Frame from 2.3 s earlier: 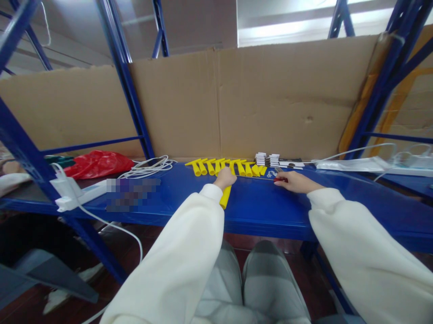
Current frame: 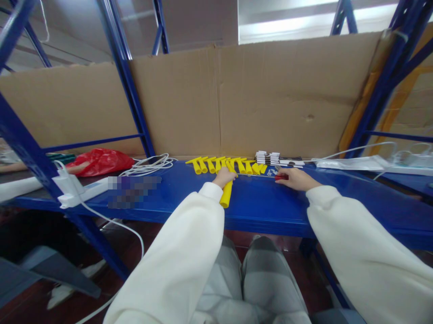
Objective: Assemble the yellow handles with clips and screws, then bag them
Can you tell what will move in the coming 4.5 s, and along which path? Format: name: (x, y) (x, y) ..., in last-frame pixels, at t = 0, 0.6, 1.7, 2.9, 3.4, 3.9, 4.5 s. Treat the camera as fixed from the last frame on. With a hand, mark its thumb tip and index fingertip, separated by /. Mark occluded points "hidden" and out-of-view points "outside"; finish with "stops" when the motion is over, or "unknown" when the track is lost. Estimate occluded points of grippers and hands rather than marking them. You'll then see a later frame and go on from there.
yellow T-shaped scraper handle: hidden (230, 187) (230, 184) (229, 184) (231, 182) (234, 181) (236, 180)
long red-handled screwdriver: (268, 176) (269, 176) (269, 176) (277, 178) stops
right hand: (276, 180)/(278, 180) (276, 181)/(278, 177) (277, 179)/(278, 180) (285, 182)/(285, 182) (277, 175)/(273, 177) (267, 177)/(266, 179) (269, 178)/(269, 179)

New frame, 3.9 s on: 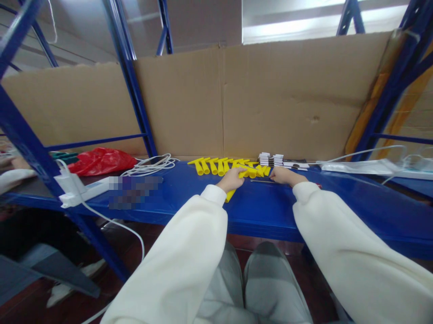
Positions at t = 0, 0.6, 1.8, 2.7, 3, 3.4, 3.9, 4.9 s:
yellow T-shaped scraper handle: (237, 183) (238, 182) (249, 179) (250, 179) (250, 179) (249, 179) (250, 178) (243, 172)
left hand: (242, 179)/(248, 170) (245, 180)/(252, 171) (247, 183)/(258, 177) (248, 182)/(258, 177) (248, 182)/(259, 177) (249, 183)/(260, 178) (249, 182)/(258, 176) (244, 176)/(254, 166)
right hand: (270, 179)/(269, 181) (272, 180)/(272, 182) (260, 173)/(263, 177) (256, 176)/(260, 175) (256, 176)/(261, 176) (257, 174)/(262, 176) (257, 174)/(260, 172) (276, 166)/(270, 164)

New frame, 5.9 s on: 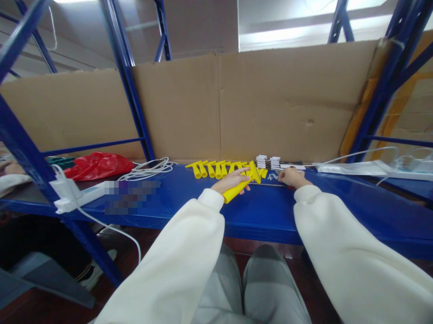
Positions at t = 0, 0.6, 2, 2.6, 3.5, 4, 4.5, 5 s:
yellow T-shaped scraper handle: (241, 185) (240, 186) (243, 187) (243, 188) (242, 187) (242, 186) (238, 181) (229, 180)
left hand: (250, 178)/(251, 168) (248, 179)/(249, 169) (253, 179)/(255, 165) (253, 178)/(254, 165) (251, 179)/(252, 167) (251, 177)/(253, 166) (246, 171)/(246, 161) (233, 169)/(230, 160)
right hand: (280, 179)/(277, 180) (270, 172)/(273, 177) (255, 167)/(258, 169) (256, 168)/(256, 167) (254, 168)/(260, 169) (254, 166)/(260, 165) (257, 164)/(257, 161) (282, 181)/(288, 185)

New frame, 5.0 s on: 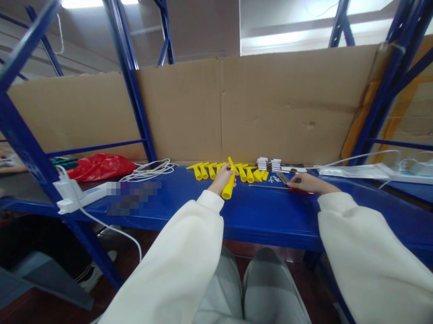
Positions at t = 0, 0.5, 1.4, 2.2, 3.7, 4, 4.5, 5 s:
long red-handled screwdriver: (281, 188) (281, 188) (272, 177) stops
left hand: (234, 171)/(231, 162) (234, 177)/(232, 167) (240, 177)/(236, 166) (242, 179)/(237, 168) (236, 181)/(234, 168) stops
right hand: (284, 184)/(289, 188) (285, 193)/(290, 191) (278, 181)/(281, 181) stops

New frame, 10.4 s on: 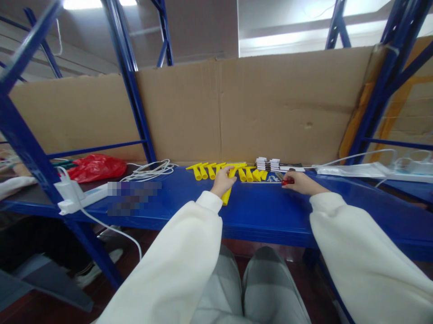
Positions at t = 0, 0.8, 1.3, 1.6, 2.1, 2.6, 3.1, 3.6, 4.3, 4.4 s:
yellow T-shaped scraper handle: (229, 186) (233, 186) (234, 187) (234, 188) (234, 189) (235, 188) (237, 182) (227, 167) stops
black and white packaging card: hidden hidden (299, 170) (299, 170) (294, 165) (301, 151) (276, 145) (260, 156) (250, 165) (250, 165)
left hand: (235, 177)/(234, 168) (239, 181)/(232, 172) (237, 178)/(231, 174) (236, 176)/(232, 173) (235, 175)/(232, 170) (235, 175)/(230, 171) (242, 175)/(240, 174) (224, 160)/(228, 163) (227, 156)/(230, 162) (229, 158)/(230, 162)
right hand: (281, 185)/(284, 184) (282, 190)/(279, 190) (293, 169)/(293, 171) unknown

